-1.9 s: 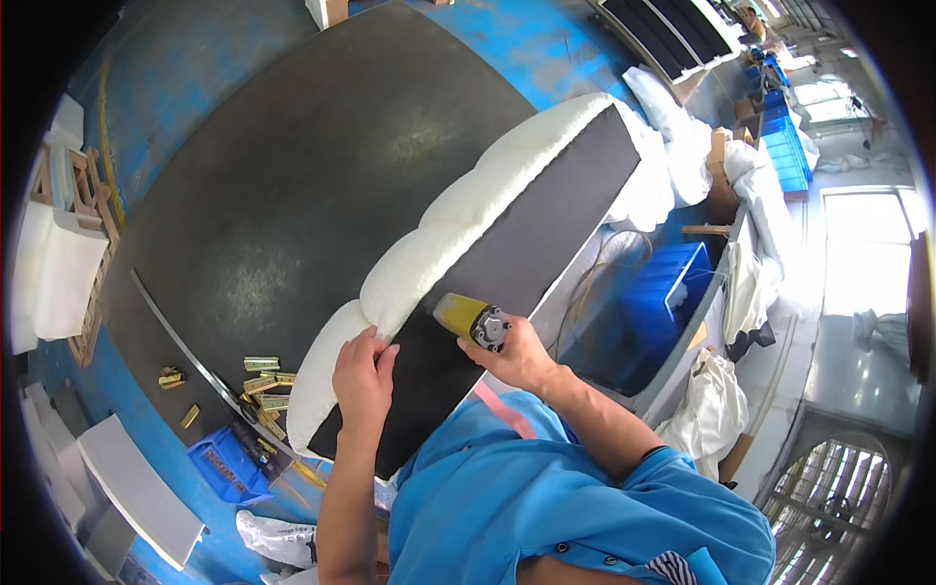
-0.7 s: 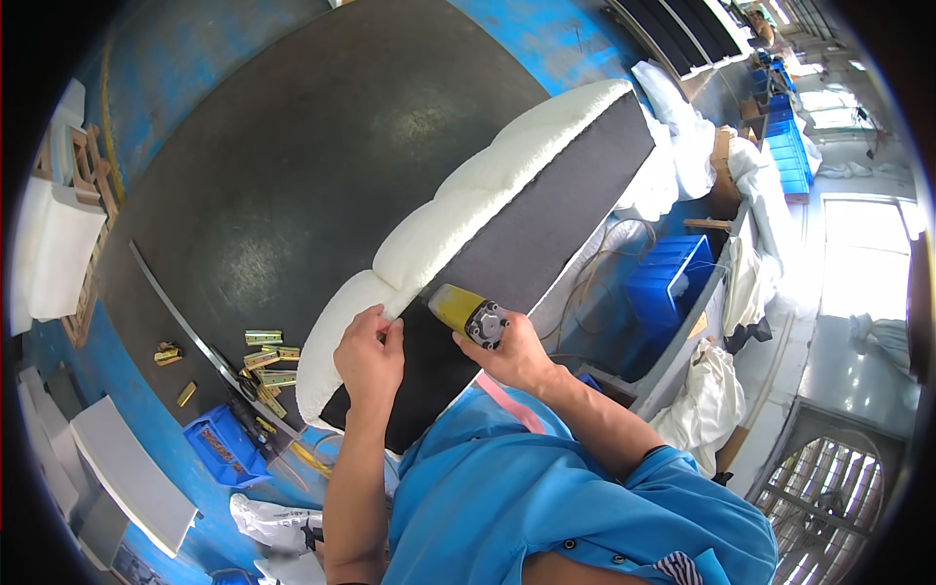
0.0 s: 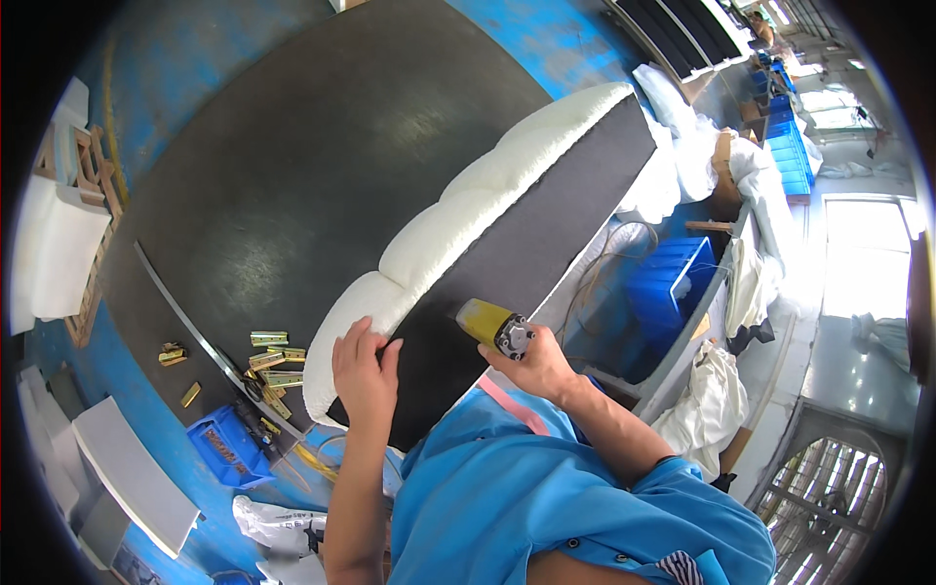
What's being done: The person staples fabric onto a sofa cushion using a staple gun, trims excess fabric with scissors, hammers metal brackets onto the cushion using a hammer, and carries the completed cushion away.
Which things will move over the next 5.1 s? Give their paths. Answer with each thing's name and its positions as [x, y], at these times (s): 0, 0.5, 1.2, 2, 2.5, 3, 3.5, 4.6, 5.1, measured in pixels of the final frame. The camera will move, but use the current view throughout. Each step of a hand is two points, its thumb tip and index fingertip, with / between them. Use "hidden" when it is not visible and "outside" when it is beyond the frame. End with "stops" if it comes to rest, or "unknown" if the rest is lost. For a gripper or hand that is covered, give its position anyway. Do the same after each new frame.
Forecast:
white sofa cushion with black fabric base: [487, 256] [479, 262] [461, 269] [460, 272] [456, 277] [504, 235] [480, 197] [552, 174] [550, 173]
yellow pneumatic staple gun: [494, 326] [473, 325] [465, 318] [433, 354] [451, 362] [570, 351] [635, 307] [650, 204] [640, 194]
left hand: [393, 342]/[381, 346] [377, 335]/[365, 336] [385, 333]/[368, 326] [364, 359]/[352, 336] [335, 343]/[340, 334] [339, 318]/[330, 302] [350, 290]/[328, 273] [575, 225]/[589, 199] [576, 227]/[592, 198]
right hand: [487, 354]/[489, 326] [467, 352]/[469, 335] [454, 347]/[462, 336] [427, 380]/[432, 358] [435, 391]/[446, 377] [558, 372]/[561, 359] [630, 318]/[628, 308] [649, 218]/[646, 210] [642, 211]/[638, 199]

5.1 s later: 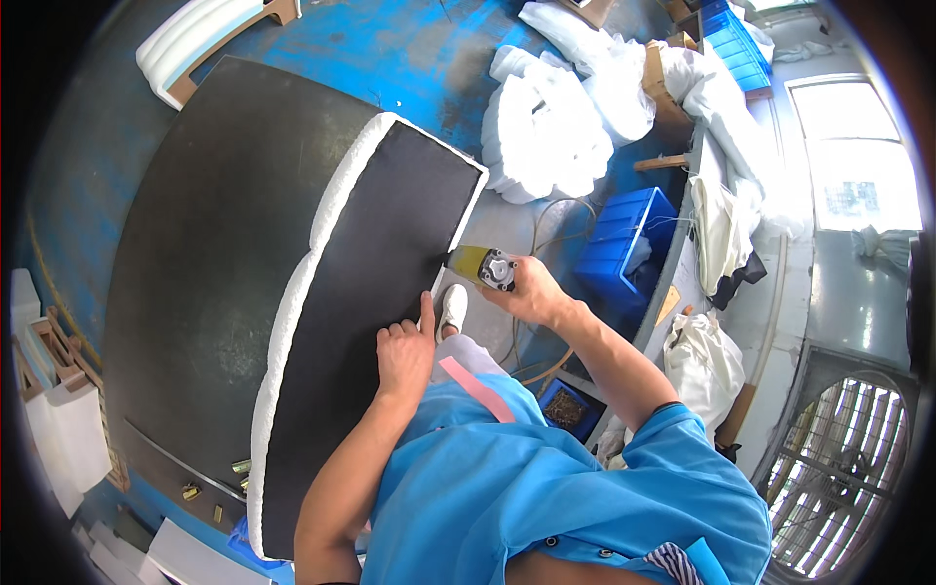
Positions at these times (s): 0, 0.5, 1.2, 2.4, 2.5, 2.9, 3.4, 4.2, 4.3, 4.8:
white sofa cushion with black fabric base: [358, 292] [357, 296] hidden [350, 312] [349, 314] [344, 319] [341, 321] [324, 342] [327, 343] [327, 370]
yellow pneumatic staple gun: [481, 266] [473, 293] [459, 321] [432, 381] [431, 382] [427, 399] [434, 411] [433, 397] [424, 385] [423, 378]
right hand: [487, 293]/[482, 271] [481, 324]/[468, 290] [464, 349]/[449, 307] [444, 403]/[425, 356] [445, 405]/[426, 358] [439, 421]/[417, 377] [450, 434]/[425, 388] [436, 424]/[429, 394] [429, 412]/[427, 390] [430, 403]/[435, 387]

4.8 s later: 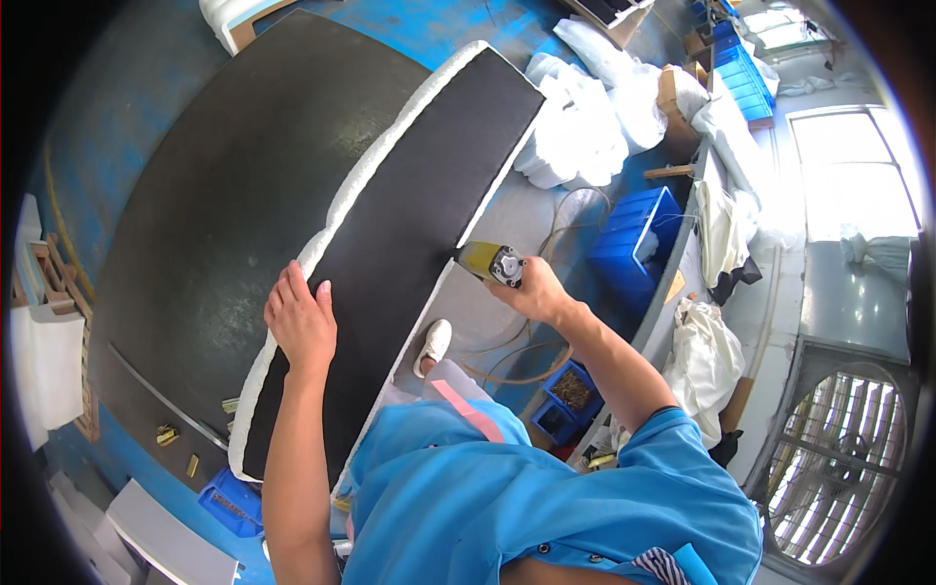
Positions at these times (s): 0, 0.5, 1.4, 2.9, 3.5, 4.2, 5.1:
white sofa cushion with black fabric base: [392, 246] [394, 246] [373, 261] [366, 272] [362, 277] [356, 286] [350, 290]
yellow pneumatic staple gun: [490, 262] [490, 257] [493, 352] [455, 315] [448, 321] [436, 343] [419, 381]
left hand: [322, 283]/[291, 263] [327, 282]/[297, 262] [381, 373]/[367, 331] [404, 377]/[398, 327] [376, 396]/[378, 362] [379, 394]/[381, 362] [364, 435]/[366, 406]
right hand: [494, 287]/[497, 276] [498, 282]/[506, 277] [486, 377]/[491, 369] [457, 343]/[464, 331] [451, 353]/[459, 338] [441, 374]/[443, 354] [422, 410]/[418, 386]

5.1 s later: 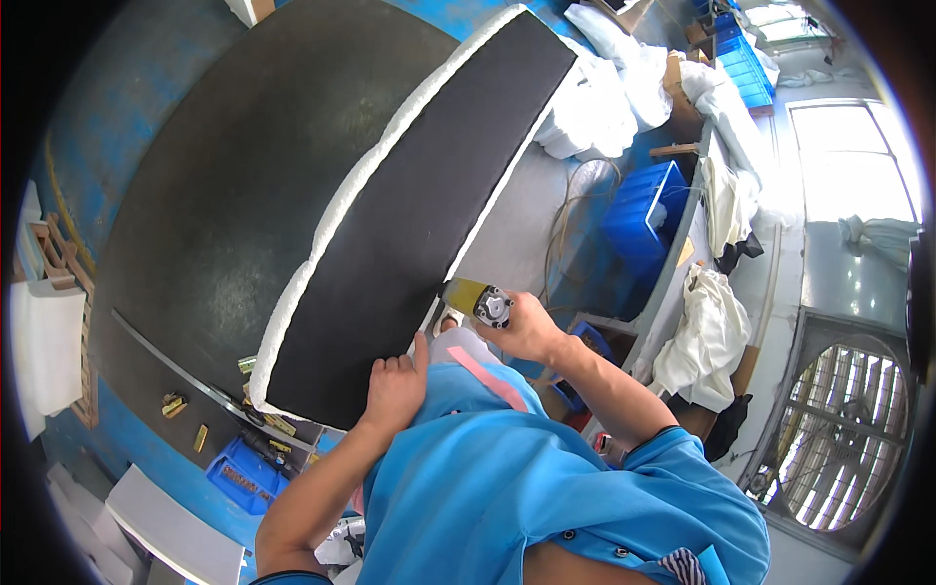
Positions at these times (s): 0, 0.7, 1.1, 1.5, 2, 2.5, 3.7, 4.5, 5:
white sofa cushion with black fabric base: [405, 216] [401, 224] [398, 229] [397, 236] [395, 237] [397, 226] [417, 175] [379, 229] [329, 290]
yellow pneumatic staple gun: [478, 301] [460, 340] [456, 355] [452, 357] [447, 367] [530, 315] [530, 269] hidden hidden
left hand: [411, 370]/[415, 336] [414, 371]/[417, 340] [371, 349]/[308, 284] [373, 352]/[311, 282] [376, 353]/[312, 283] [332, 332]/[294, 293] [283, 398]/[277, 403] [329, 388]/[317, 382] [277, 394]/[261, 414]
right hand: [482, 331]/[476, 308] [465, 360]/[455, 327] [463, 381]/[449, 335] [458, 386]/[443, 337] [455, 389]/[439, 342] [511, 354]/[526, 311] [562, 314]/[565, 314] [383, 322]/[352, 293] [378, 336]/[353, 291]

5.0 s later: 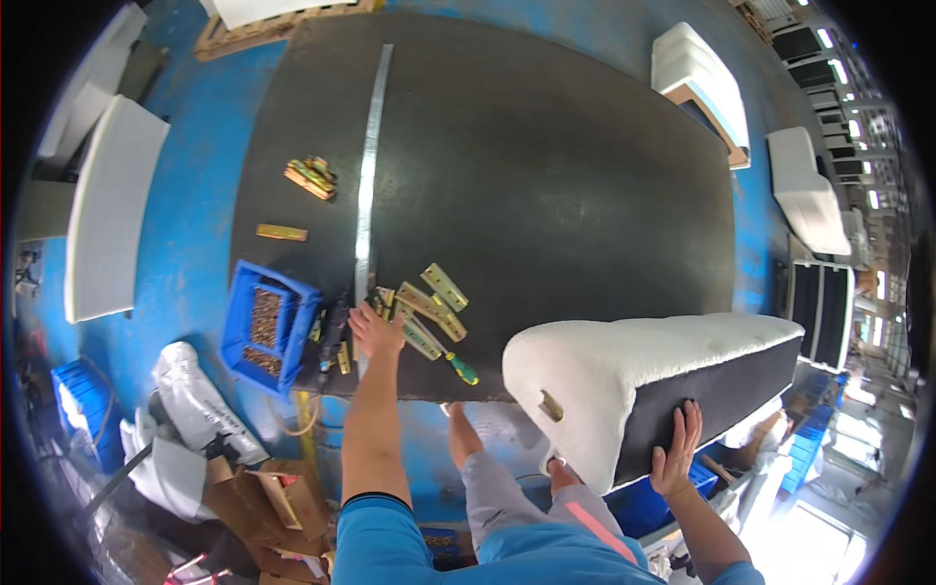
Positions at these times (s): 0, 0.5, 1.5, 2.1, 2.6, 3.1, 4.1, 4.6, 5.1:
white sofa cushion with black fabric base: [658, 383] [669, 380] [702, 370] [697, 373] [705, 391] stops
large black-handled scissors: [373, 297] [393, 318] [695, 391] [689, 390] [693, 400] [681, 450] [632, 517] [641, 522] [643, 526]
left hand: [398, 319]/[359, 307] [398, 334]/[398, 340] [571, 403]/[549, 377] [575, 406]/[555, 372] [584, 423]/[563, 377] [574, 433]/[550, 386] [588, 440]/[569, 383] stops
right hand: [655, 447]/[679, 409] [652, 440]/[674, 402] [676, 426]/[666, 397] [674, 423]/[664, 398] [679, 420]/[668, 396] [676, 477]/[660, 447] [625, 540]/[607, 542] [629, 541]/[620, 549] [636, 544]/[619, 552]

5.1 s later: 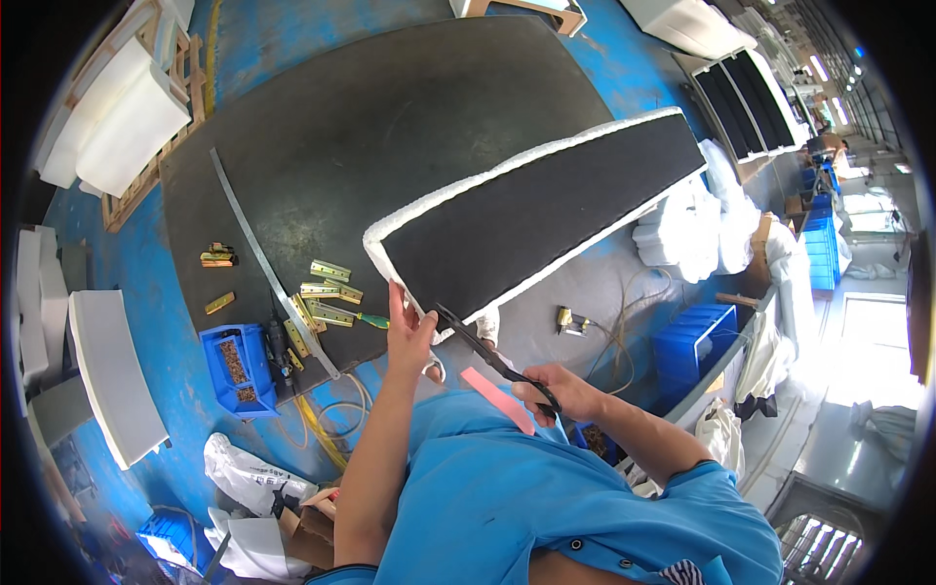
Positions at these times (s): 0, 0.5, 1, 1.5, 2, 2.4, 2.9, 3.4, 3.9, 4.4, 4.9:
white sofa cushion with black fabric base: [540, 216] [540, 216] [541, 214] [536, 210] [538, 214] [540, 217] [540, 216] [542, 217] [542, 210] [545, 190] [621, 170]
large black-handled scissors: [494, 358] [497, 365] [488, 365] [482, 362] [478, 358] [474, 355] [494, 355] [494, 358] [551, 327] [666, 295] [699, 239]
left hand: [433, 313]/[393, 279] [431, 314]/[393, 277] [431, 313]/[395, 277] [426, 305]/[391, 269] [429, 312]/[393, 276] [430, 315]/[396, 278] [429, 310]/[395, 281] [428, 313]/[396, 291] [429, 314]/[393, 288] [371, 314]/[345, 302] [616, 179]/[613, 153]
right hand: [514, 384]/[528, 404] [512, 391]/[530, 409] [499, 395]/[515, 407] [484, 391]/[506, 402] [479, 387]/[498, 391] [476, 387]/[493, 392] [501, 389]/[511, 386] [504, 391]/[518, 391] [555, 368]/[561, 371] [661, 315]/[657, 321] [698, 256]/[696, 265]

